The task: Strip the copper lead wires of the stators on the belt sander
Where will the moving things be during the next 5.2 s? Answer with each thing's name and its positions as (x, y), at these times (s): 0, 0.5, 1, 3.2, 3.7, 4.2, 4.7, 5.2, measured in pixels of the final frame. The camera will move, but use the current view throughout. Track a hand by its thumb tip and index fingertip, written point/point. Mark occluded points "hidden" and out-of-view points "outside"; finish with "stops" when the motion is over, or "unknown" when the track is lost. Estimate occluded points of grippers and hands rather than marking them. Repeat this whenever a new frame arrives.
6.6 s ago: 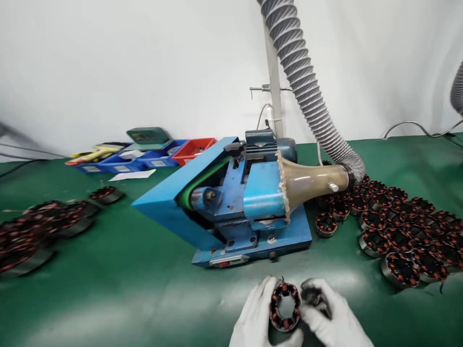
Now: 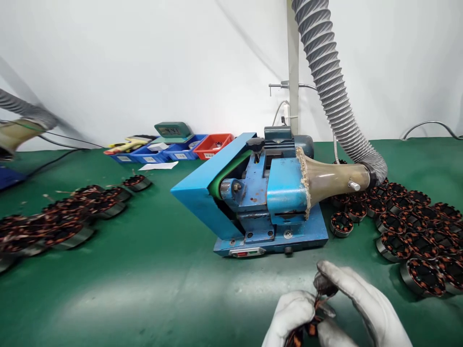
copper-wound ring stator: hidden hidden (297, 290) (299, 321) (297, 332) (288, 330) (304, 319) (293, 258)

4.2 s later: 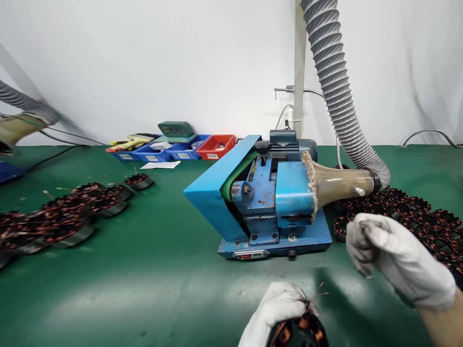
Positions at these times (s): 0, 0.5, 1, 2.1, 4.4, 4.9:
copper-wound ring stator: (298, 333) (315, 320) (300, 261) (295, 242) (306, 308) (308, 300)
left hand: (293, 312)/(297, 312) (305, 297)/(312, 297) (312, 263)/(289, 241) (298, 232)/(289, 226) unknown
right hand: (350, 240)/(352, 261) (326, 251)/(328, 270) (298, 250)/(289, 237) (298, 229)/(286, 228) outside/(315, 289) (353, 267)/(340, 248)

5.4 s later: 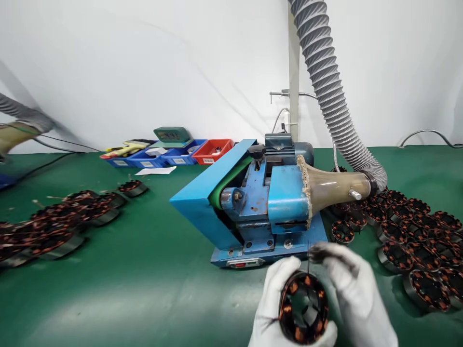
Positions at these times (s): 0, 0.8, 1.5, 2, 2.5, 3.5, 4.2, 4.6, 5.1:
copper-wound ring stator: (303, 307) (292, 285) (295, 308) (297, 321) (299, 335) (291, 272) (300, 308) (309, 331) (301, 334)
left hand: (319, 309)/(294, 261) (284, 254)/(288, 252) (305, 301)/(289, 267) unknown
right hand: (322, 258)/(321, 244) (294, 263)/(286, 253) (299, 294)/(293, 269) (366, 277)/(347, 263) (339, 241)/(333, 236) (290, 254)/(283, 250) (298, 294)/(293, 273) (306, 342)/(301, 321) (327, 291)/(324, 270)

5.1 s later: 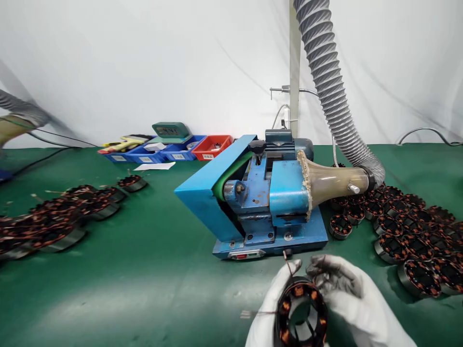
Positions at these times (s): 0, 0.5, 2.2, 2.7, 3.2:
copper-wound ring stator: (301, 314) (293, 289) (247, 298) hidden hidden
copper-wound ring stator: (340, 227) (340, 227) (340, 227) (340, 227) (323, 292)
right hand: (325, 276)/(322, 258) (312, 242)/(308, 236) unknown

